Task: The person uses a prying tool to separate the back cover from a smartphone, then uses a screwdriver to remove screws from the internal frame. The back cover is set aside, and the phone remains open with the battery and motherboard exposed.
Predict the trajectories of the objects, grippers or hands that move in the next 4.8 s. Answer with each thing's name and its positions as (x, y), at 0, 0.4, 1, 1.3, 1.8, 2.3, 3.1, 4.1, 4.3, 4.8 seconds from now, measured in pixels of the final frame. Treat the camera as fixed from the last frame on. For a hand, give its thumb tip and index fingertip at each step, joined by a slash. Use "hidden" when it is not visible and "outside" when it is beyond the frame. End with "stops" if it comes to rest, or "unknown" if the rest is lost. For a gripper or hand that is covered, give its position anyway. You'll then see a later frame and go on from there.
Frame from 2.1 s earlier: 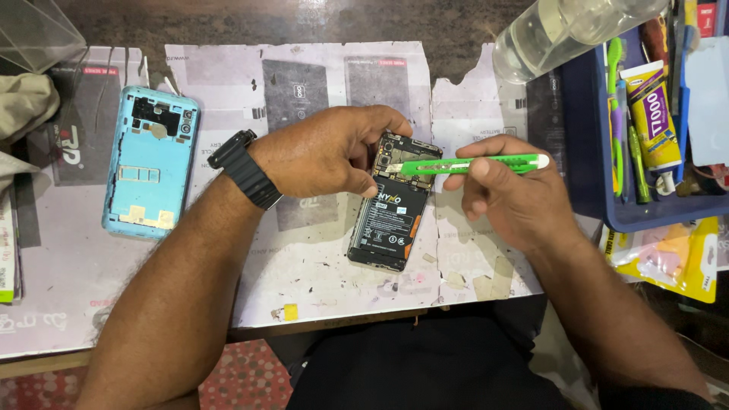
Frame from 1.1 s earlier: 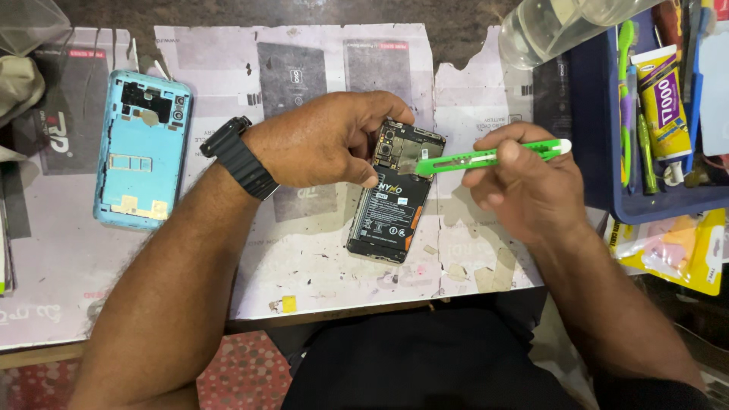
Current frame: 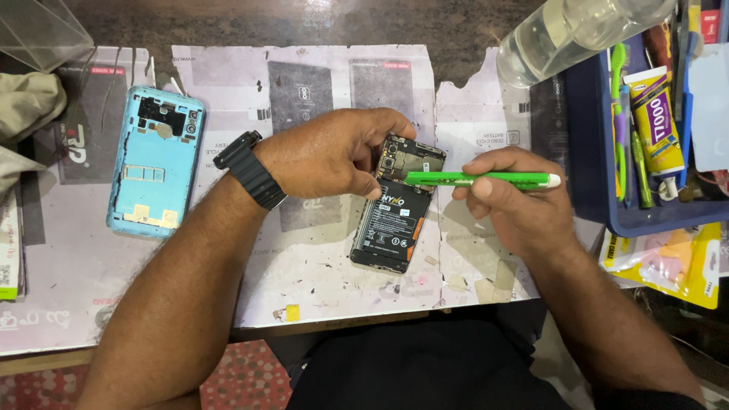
green utility knife: (478, 180) (528, 172) (502, 190) (519, 187) stops
yellow-green precision screwdriver: (640, 165) (640, 165) (640, 165) (640, 165) (640, 165) (640, 165) (640, 165) (702, 247) (721, 271) (563, 167)
left hand: (380, 195)/(410, 136) (379, 187)/(411, 141) (377, 186)/(414, 141) (371, 183)/(414, 144) (366, 182)/(409, 146) (363, 186)/(404, 147) (391, 193)/(381, 146) (380, 180)/(401, 127) (373, 184)/(399, 125) (380, 197)/(387, 138)
right hand: (486, 187)/(474, 170) (518, 186)/(525, 163) (508, 225)/(501, 208) (414, 259)/(439, 234) (430, 246)/(439, 239) outside (673, 256)/(687, 241) (721, 178)/(702, 160) (696, 261)/(672, 232) (517, 195)/(538, 175)

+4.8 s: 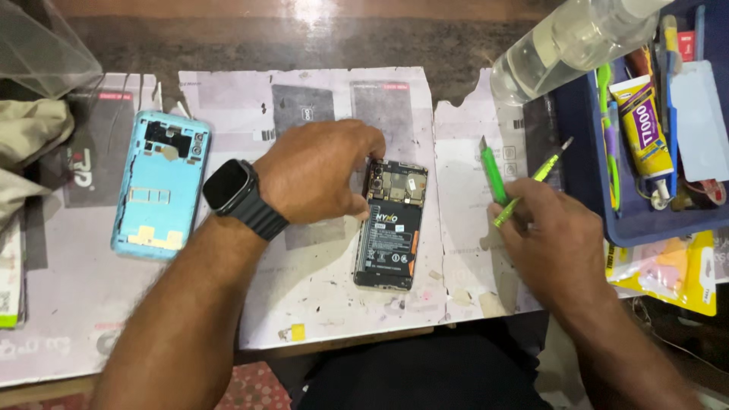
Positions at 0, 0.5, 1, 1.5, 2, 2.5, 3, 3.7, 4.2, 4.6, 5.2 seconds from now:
yellow-green precision screwdriver: (533, 182) (501, 165) (497, 139) (484, 149) (482, 152) (478, 186) (472, 173) (465, 168) (466, 164) (464, 163) (451, 175)
open smartphone with exposed battery: (391, 224) (388, 226) (388, 227) (387, 228) (389, 237) stops
left hand: (365, 215)/(369, 160) (364, 206)/(367, 164) (363, 204)/(370, 141) (364, 218)/(383, 163) (356, 206)/(377, 173) (354, 196)/(373, 177) (355, 195)/(367, 179) (354, 198)/(362, 177) (366, 220)/(364, 177) stops
right hand: (493, 210)/(511, 190) (507, 187)/(490, 159) (495, 141)/(486, 135) (472, 151)/(476, 148) (475, 152)/(500, 124) (470, 190)/(518, 159) (473, 172)/(518, 141) (465, 168)/(511, 139) (461, 166)/(507, 139) (457, 166)/(502, 139) (447, 175)/(471, 160)

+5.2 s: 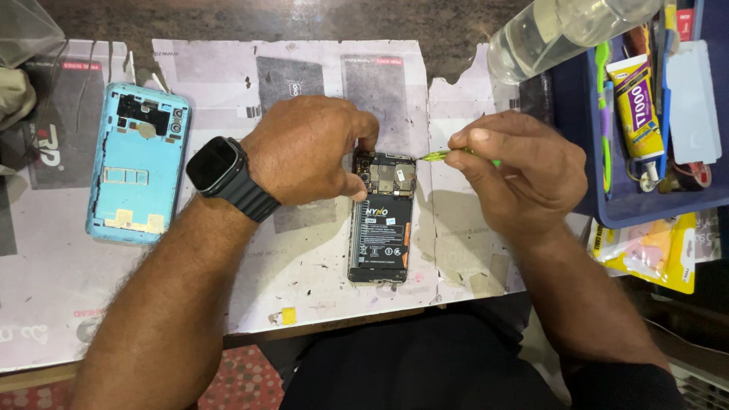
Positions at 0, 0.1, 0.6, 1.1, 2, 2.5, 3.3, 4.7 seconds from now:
yellow-green precision screwdriver: (453, 153) (452, 153) (443, 157) (444, 156) (442, 151) (451, 149) (441, 153) (436, 156)
left hand: (360, 196)/(360, 151) (360, 196)/(361, 150) (359, 195)/(360, 151) (357, 181)/(350, 145) (359, 192)/(352, 143) (359, 192)/(352, 145) (357, 180)/(348, 140) (355, 177)/(349, 138)
right hand: (449, 152)/(477, 137) (452, 153)/(477, 137) (445, 159)/(453, 150) (455, 151)/(467, 137) (449, 150)/(462, 132) (455, 150)/(466, 135) (450, 153)/(461, 138) (441, 157)/(452, 133)

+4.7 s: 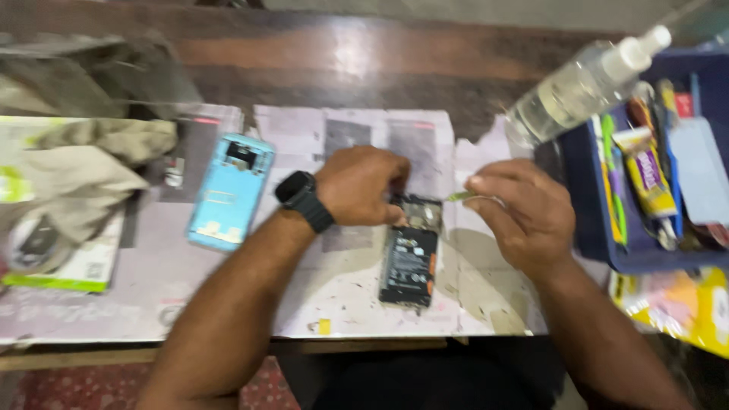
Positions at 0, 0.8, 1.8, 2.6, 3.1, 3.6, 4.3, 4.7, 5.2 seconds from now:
yellow-green precision screwdriver: (461, 196) (462, 189) (459, 189) (479, 178) (485, 179) (479, 184) (454, 192) (451, 189) (450, 186)
light blue phone back cover: (230, 192) (230, 192) (230, 192) (230, 192) (223, 184) (232, 193) (309, 181) (301, 172) (301, 172)
left hand: (398, 218)/(394, 187) (399, 219)/(391, 189) (397, 202)/(406, 179) (419, 188)/(416, 190) (217, 218)/(209, 214) (249, 244)/(202, 203) (350, 223)/(332, 182) (388, 215)/(391, 195) (396, 226)/(394, 198)
right hand: (466, 198)/(473, 178) (467, 191)/(472, 176) (467, 187)/(472, 171) (499, 178)/(520, 156) (507, 178)/(522, 159) (495, 174)/(513, 157) (463, 188)/(479, 165) (464, 184)/(484, 165) (466, 183)/(485, 162)

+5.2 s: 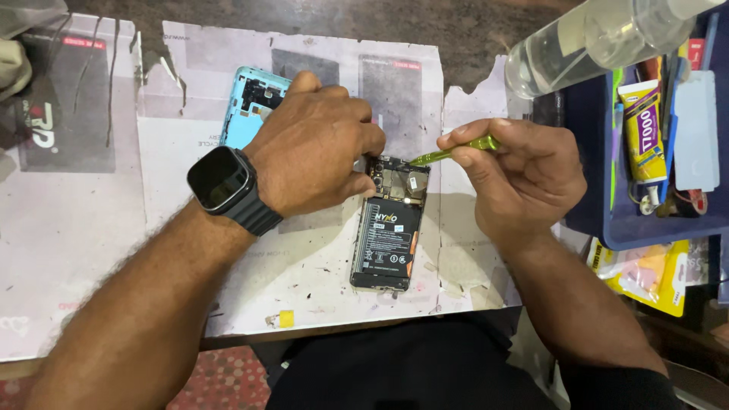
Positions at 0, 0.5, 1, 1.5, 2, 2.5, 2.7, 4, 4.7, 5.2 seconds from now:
yellow-green precision screwdriver: (447, 153) (444, 152) (422, 163) (430, 150) (425, 149) (404, 156) (408, 155) (410, 156) (426, 154) hidden
left hand: (371, 193)/(370, 158) (372, 194)/(372, 156) (372, 190)/(371, 152) (375, 195)/(353, 154) (374, 196)/(352, 155) (375, 194)/(353, 155) (376, 195)/(355, 156) (374, 192)/(358, 151) (383, 188)/(397, 145) (383, 186)/(383, 152)
right hand: (465, 149)/(499, 127) (458, 145)/(489, 126) (425, 173)/(441, 149) (442, 153)/(473, 128) (436, 150)/(467, 124) (414, 158)/(423, 140) (421, 143)/(432, 129) (415, 160)/(430, 139) (428, 161)/(432, 136) (429, 167)/(433, 141)

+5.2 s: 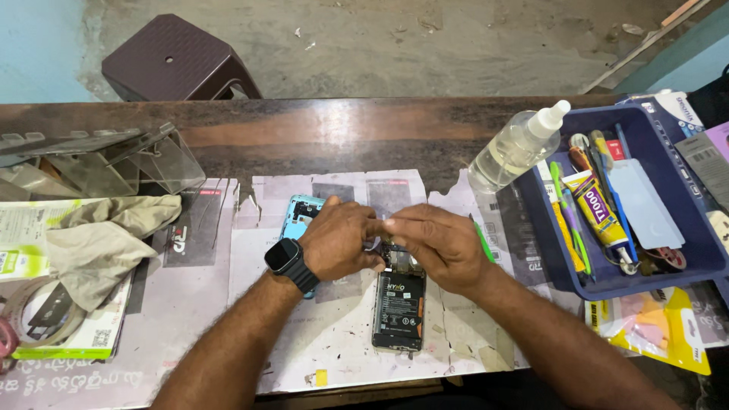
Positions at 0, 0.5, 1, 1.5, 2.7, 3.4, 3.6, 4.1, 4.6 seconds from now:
yellow-green precision screwdriver: hidden hidden hidden hidden hidden hidden hidden (393, 231) (406, 223)
left hand: (383, 268)/(381, 245) (383, 268)/(377, 247) (380, 268)/(377, 245) (381, 269)/(380, 244) (382, 269)/(376, 244) (382, 268)/(376, 243) (383, 267)/(384, 239) (376, 260)/(381, 234) (371, 243)/(373, 230)
right hand: (396, 241)/(388, 223) (398, 244)/(387, 231) (399, 244)/(386, 227) (393, 245)/(382, 232) (398, 242)/(386, 229) (397, 243)/(388, 226) (396, 240)/(389, 224) (402, 232)/(399, 214) (409, 226)/(409, 204)

